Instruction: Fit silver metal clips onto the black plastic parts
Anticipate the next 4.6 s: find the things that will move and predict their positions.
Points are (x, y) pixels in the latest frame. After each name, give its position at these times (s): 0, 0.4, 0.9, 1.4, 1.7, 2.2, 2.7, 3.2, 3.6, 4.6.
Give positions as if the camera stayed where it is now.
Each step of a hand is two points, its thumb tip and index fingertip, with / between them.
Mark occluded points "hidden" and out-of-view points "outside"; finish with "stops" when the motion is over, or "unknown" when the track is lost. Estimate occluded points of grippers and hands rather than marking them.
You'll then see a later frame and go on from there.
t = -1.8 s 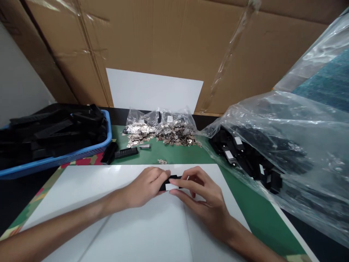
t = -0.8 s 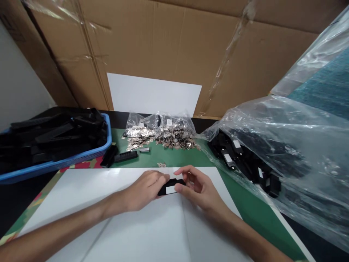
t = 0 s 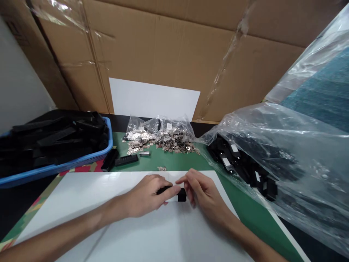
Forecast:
black plastic part with white label: (172, 194) (175, 193) (175, 190) (174, 192) (174, 191) (172, 181) (171, 181) (171, 186) (173, 191) (171, 181)
small silver metal clip: (160, 168) (160, 168) hidden hidden hidden (187, 178) (187, 182) (182, 187) (183, 195) (182, 183)
left hand: (180, 186)/(163, 204) (184, 202)/(175, 195) (181, 203)/(181, 188) (179, 206)/(177, 189) (178, 202)/(174, 187) (178, 189)/(169, 180) (177, 186)/(169, 181) (174, 191)/(173, 186) (166, 199)/(176, 190) (178, 186)/(171, 180)
right hand: (187, 173)/(180, 186) (168, 169)/(168, 173) (167, 170)/(161, 165) (168, 170)/(163, 170) (173, 164)/(169, 166) (193, 184)/(187, 182) (191, 179)/(187, 185) (186, 186)/(188, 173) (184, 190)/(189, 173) (186, 186)/(180, 179)

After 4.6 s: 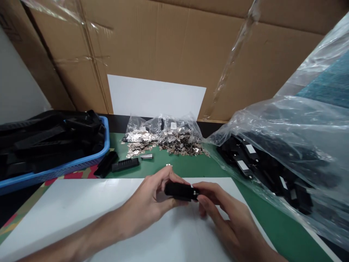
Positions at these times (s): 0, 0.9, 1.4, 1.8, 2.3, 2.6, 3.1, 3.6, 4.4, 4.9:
black plastic part with white label: (181, 191) (180, 197) (179, 197) (177, 191) (174, 189) (174, 187) (163, 179) (148, 176) (154, 180) (152, 178)
left hand: (191, 199)/(181, 190) (187, 204)/(198, 198) (186, 204)/(196, 202) (187, 189)/(192, 188) (189, 194)/(190, 195) (187, 191)/(183, 187) (183, 187)/(173, 170) (152, 171)/(152, 178) (166, 188)/(163, 177) (164, 185)/(162, 174)
right hand: (200, 197)/(192, 189) (197, 200)/(189, 189) (196, 198)/(189, 192) (196, 202)/(184, 185) (198, 202)/(181, 190) (193, 197)/(180, 185) (181, 168)/(169, 156) (182, 171)/(175, 168) (174, 190)/(168, 173) (174, 189)/(169, 172)

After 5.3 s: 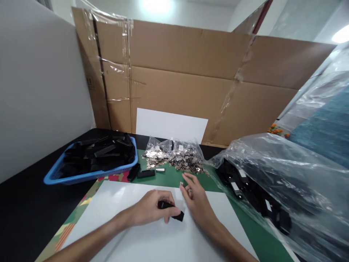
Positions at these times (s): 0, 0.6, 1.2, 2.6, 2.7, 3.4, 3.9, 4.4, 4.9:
black plastic part with white label: (171, 210) (171, 207) (170, 207) (163, 184) (164, 184) (164, 187) (163, 188) (166, 193) (168, 199)
small silver metal clip: hidden hidden (157, 161) (181, 175) (183, 183) (183, 187) (178, 192) (179, 189) (177, 191)
left hand: (181, 210)/(174, 213) (178, 207)/(174, 210) (178, 206)/(173, 209) (170, 186)/(163, 184) (171, 187)/(164, 184) (172, 189)/(170, 184) (172, 186)/(168, 187) (172, 196)/(173, 189) (173, 202)/(173, 193)
right hand: (183, 185)/(179, 177) (156, 163)/(157, 164) (160, 162)/(158, 164) (182, 173)/(182, 177) (185, 183)/(186, 185) (186, 192)/(179, 186) (182, 194)/(174, 195) (183, 189)/(184, 190) (180, 192)/(179, 192)

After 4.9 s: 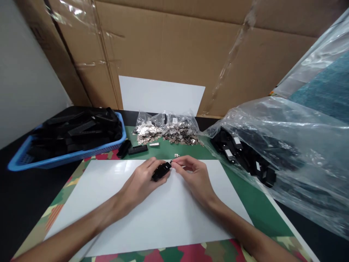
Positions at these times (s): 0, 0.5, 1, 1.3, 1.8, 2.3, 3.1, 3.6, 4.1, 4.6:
black plastic part with white label: (161, 171) (162, 174) (162, 172) (163, 171) (165, 174) stops
left hand: (167, 173)/(167, 166) (167, 175)/(166, 170) (166, 174)/(166, 167) (165, 174)/(170, 164) (166, 177)/(173, 166) (166, 176)/(175, 167) (166, 176)/(173, 169) stops
right hand: (174, 164)/(173, 163) (173, 166)/(171, 167) (172, 167)/(168, 173) (173, 164)/(170, 160) (172, 166)/(172, 170) (172, 167)/(173, 171) (172, 169)/(173, 171) (173, 169)/(172, 171) (172, 169)/(172, 171) (171, 171)/(174, 173)

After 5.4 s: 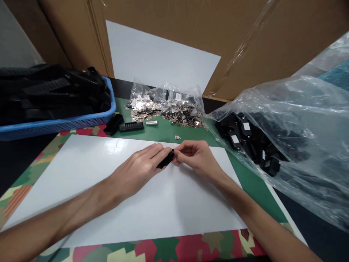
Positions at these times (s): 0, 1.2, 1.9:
black plastic part with white label: (165, 159) (159, 142) (206, 142)
left hand: (165, 159)/(174, 152) (169, 144)/(164, 149) (169, 145)/(163, 138)
right hand: (171, 153)/(173, 155) (175, 150)/(168, 148) (211, 143)/(209, 147)

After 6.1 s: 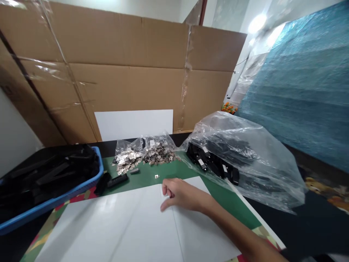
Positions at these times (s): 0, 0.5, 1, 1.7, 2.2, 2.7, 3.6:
long black plastic part: (117, 180) (118, 179) (120, 184) (144, 182) (141, 188) (142, 198) (141, 196)
right hand: (161, 215)/(167, 197) (165, 211)/(168, 201) (158, 205)/(164, 200) (157, 199)/(160, 196) (161, 194)/(160, 197) (158, 192)/(157, 195) (160, 204)/(164, 198)

